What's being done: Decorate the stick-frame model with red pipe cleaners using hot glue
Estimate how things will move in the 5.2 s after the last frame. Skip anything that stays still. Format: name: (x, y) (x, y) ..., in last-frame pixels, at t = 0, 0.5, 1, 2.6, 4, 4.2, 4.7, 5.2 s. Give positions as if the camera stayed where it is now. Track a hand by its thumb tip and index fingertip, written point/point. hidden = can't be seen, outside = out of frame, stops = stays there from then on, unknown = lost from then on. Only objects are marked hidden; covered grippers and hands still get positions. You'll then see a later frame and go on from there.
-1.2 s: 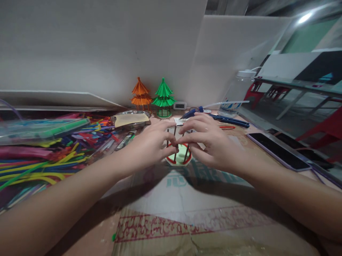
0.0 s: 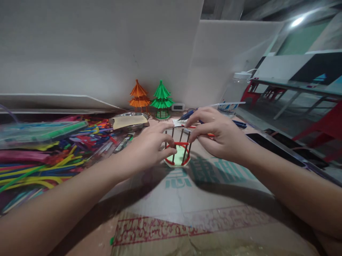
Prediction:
stick-frame model with round green base and red trim: (177, 150) (177, 150) (178, 150) (173, 141) stops
left hand: (176, 150)/(175, 149) (176, 151)/(174, 150) (178, 142)/(176, 145) (165, 149)/(159, 129) (166, 151)/(168, 137) (166, 151)/(168, 137) (167, 146)/(168, 146) (169, 146)/(169, 150)
right hand: (198, 133)/(189, 145) (195, 136)/(187, 148) (194, 137)/(186, 148) (189, 152)/(186, 151) (179, 146)/(175, 147) stops

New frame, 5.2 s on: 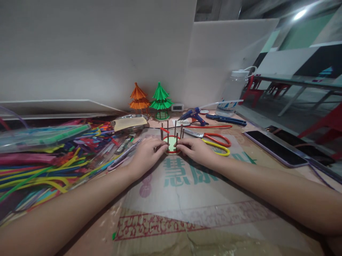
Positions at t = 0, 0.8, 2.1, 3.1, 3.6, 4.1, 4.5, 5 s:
long red pipe cleaner: (211, 127) (211, 127) (211, 127) (211, 127) (211, 127) (211, 127) (211, 127) (200, 126)
left hand: (168, 146)/(168, 150) (168, 151)/(165, 146) (170, 146)/(170, 149) (170, 147)/(169, 149) (164, 145)/(161, 147) (164, 147)/(166, 145) (171, 156)/(174, 153) (170, 155)/(166, 160)
right hand: (177, 146)/(174, 148) (184, 141)/(182, 138) (178, 149)/(176, 150) (178, 148)/(176, 150) (186, 140)/(187, 145) (192, 140)/(191, 138) (195, 137)/(192, 136) (203, 126)/(199, 124)

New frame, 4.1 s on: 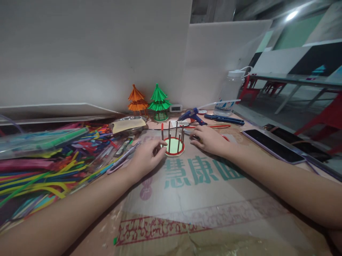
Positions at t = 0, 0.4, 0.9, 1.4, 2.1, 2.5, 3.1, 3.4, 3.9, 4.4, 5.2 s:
long red pipe cleaner: (214, 126) (214, 126) (198, 126) (205, 128) (216, 105) (208, 103) (203, 111) (205, 112) (198, 130) (185, 144) (181, 149)
left hand: (164, 149)/(165, 146) (171, 157)/(174, 154) (170, 156)/(166, 161) (169, 156)/(167, 160) (167, 151)/(164, 157) (166, 149)/(166, 145) (156, 142)/(157, 139) (159, 143)/(159, 143) (161, 143)/(161, 148) (158, 142)/(157, 139) (160, 148)/(165, 135)
right hand: (191, 140)/(190, 138) (195, 137)/(191, 137) (202, 126)/(197, 124) (207, 128)/(204, 129) (218, 110)/(216, 111) (211, 109)/(210, 108) (211, 113)/(205, 114) (212, 115)/(207, 114) (197, 126)/(187, 124) (189, 144)/(171, 129) (186, 148)/(173, 133)

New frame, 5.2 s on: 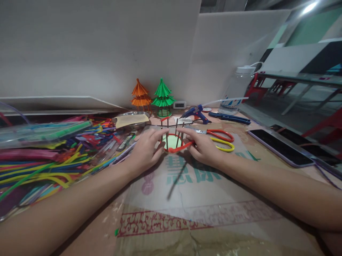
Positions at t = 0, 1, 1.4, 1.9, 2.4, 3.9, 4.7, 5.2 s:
long red pipe cleaner: (188, 145) (187, 146) (188, 146) (187, 146) (197, 129) (229, 123) (221, 151) (181, 154)
left hand: (163, 144)/(169, 131) (164, 145)/(168, 132) (164, 145)/(168, 132) (164, 145)/(168, 131) (169, 141)/(175, 140) (178, 160)/(179, 162) (176, 161)/(175, 160) (173, 158)/(168, 162)
right hand: (190, 145)/(177, 130) (189, 147)/(175, 131) (188, 146)/(175, 131) (189, 146)/(175, 129) (200, 124)/(191, 118) (225, 92)/(198, 114) (182, 163)/(179, 161) (190, 157)/(187, 156)

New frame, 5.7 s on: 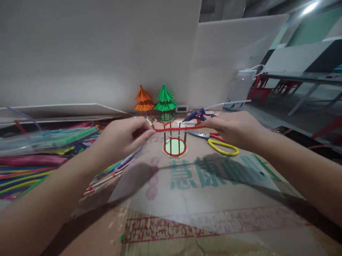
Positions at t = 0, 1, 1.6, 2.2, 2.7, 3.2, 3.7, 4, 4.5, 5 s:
long red pipe cleaner: (199, 128) (244, 105) (247, 157) (188, 152) (194, 146) (191, 150) (191, 149) (223, 116) (175, 131) (215, 120)
left hand: (153, 132)/(147, 138) (163, 147)/(157, 153) (177, 159)/(173, 161) (173, 155)/(170, 158) (164, 144)/(163, 146) (169, 156)/(165, 164) (170, 154)/(164, 160) (175, 133)/(169, 136) (174, 142)/(175, 137) (174, 140)/(174, 137)
right hand: (213, 127)/(204, 129) (232, 127)/(224, 130) (192, 159)/(189, 159) (194, 154)/(196, 159) (202, 146)/(198, 148) (200, 148)/(198, 152) (199, 148)/(194, 151) (180, 130)/(175, 132) (177, 133)/(174, 135) (176, 133)/(173, 134)

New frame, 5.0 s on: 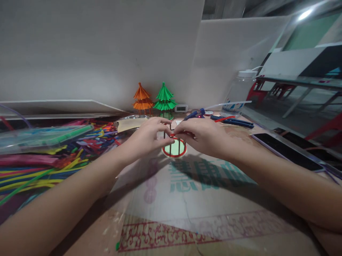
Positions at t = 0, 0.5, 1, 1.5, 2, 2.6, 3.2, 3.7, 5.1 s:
stick-frame model with round green base and red trim: (174, 143) (174, 143) (175, 143) (174, 143) (175, 143) (175, 143) (175, 143) (175, 143) (178, 134)
long red pipe cleaner: (218, 120) (217, 124) (224, 132) (220, 132) (187, 132) (185, 135) (185, 133) (183, 134) (228, 107)
left hand: (174, 140)/(174, 137) (172, 140)/(171, 138) (173, 140)/(172, 138) (172, 139)/(171, 138) (174, 137)/(171, 139) (173, 137)/(171, 138) (174, 137)/(171, 139) (173, 136)/(172, 137) (189, 140)/(196, 149)
right hand: (177, 133)/(174, 134) (176, 135)/(172, 136) (176, 134)/(172, 136) (175, 136)/(170, 138) (178, 137)/(175, 132) (179, 138)/(172, 134) (181, 136)/(177, 136) (181, 137)/(172, 134) (333, 1)/(268, 54)

